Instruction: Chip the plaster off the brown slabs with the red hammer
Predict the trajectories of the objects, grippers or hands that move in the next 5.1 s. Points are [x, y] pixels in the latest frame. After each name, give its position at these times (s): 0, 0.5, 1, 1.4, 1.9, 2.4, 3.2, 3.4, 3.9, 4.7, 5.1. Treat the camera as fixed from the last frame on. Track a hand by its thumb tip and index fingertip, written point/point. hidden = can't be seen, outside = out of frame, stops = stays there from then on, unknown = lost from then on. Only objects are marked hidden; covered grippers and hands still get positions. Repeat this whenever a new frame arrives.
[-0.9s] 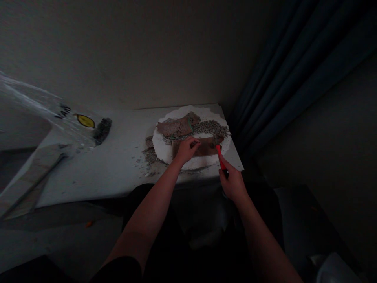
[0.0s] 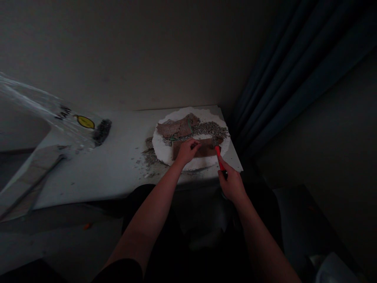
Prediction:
red and black hammer: [221, 164] [217, 153] [209, 160] [215, 155] [210, 162] [214, 157] [208, 163] [209, 159] [207, 165] [211, 136] [208, 129]
left hand: [200, 145]/[200, 146] [200, 146]/[200, 147] [200, 147]/[200, 148] [201, 147]/[200, 148] [200, 147]/[200, 148] [200, 147]/[199, 148] [200, 154]/[194, 144] [199, 153]/[194, 144] [199, 155]/[195, 145] [217, 221]/[226, 207] [223, 259]/[248, 255]
right hand: [221, 172]/[219, 154] [216, 165]/[215, 145] [213, 170]/[208, 151] [215, 168]/[213, 148] [213, 170]/[209, 152] [214, 168]/[211, 149] [211, 171]/[207, 153] [211, 171]/[208, 151] [211, 173]/[207, 155] [215, 144]/[214, 129] [215, 133]/[210, 124]

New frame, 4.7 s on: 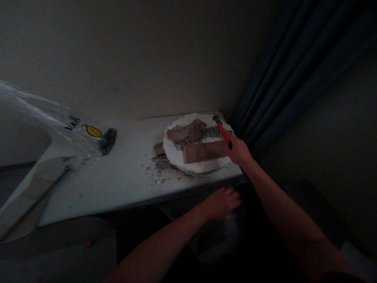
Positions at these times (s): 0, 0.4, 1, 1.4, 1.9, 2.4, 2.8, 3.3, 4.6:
red and black hammer: [227, 137] [219, 132] stops
left hand: [237, 219]/[243, 205] [248, 257]/[273, 249] [253, 250]/[275, 254] [263, 263]/[281, 254] [267, 262]/[282, 255] [267, 261]/[286, 259] [274, 245]/[272, 223] [281, 262]/[286, 237] [280, 259]/[284, 232]
right hand: [227, 145]/[224, 131] [223, 135]/[217, 128] [217, 142]/[213, 140] [213, 153]/[210, 153] stops

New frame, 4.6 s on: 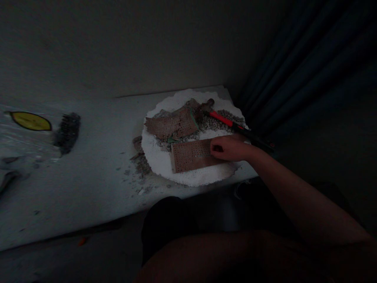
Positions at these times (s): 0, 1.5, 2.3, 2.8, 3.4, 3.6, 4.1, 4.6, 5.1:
left hand: outside/[304, 261] outside/[295, 250] outside/[294, 253] outside/[298, 256] outside outside/[308, 271] [296, 282]/[292, 245] outside/[294, 251] outside/[296, 255]

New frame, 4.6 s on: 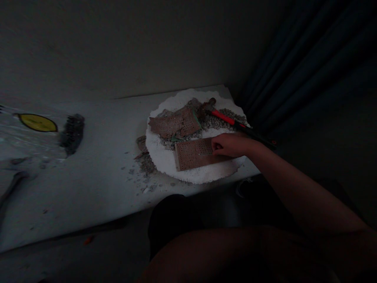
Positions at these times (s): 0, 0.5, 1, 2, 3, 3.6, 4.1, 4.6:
left hand: [302, 282]/[296, 245] outside/[298, 248] [293, 271]/[294, 241] outside/[316, 276] outside/[304, 253] outside/[300, 248] [300, 282]/[297, 249] [297, 278]/[306, 257]
right hand: [217, 153]/[215, 153] [217, 153]/[216, 153] [217, 153]/[216, 153] [217, 153]/[215, 153] [218, 153]/[212, 150] [217, 153]/[212, 151] [200, 155]/[200, 156] [199, 153]/[200, 153]

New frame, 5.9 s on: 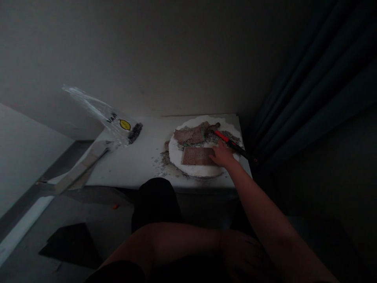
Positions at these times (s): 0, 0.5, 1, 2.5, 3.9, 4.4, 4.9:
left hand: outside outside [245, 281]/[260, 277] [233, 162]/[231, 155] [207, 159]/[208, 158] stops
right hand: [210, 156]/[213, 149] [208, 158]/[206, 158] [209, 156]/[208, 158] unknown

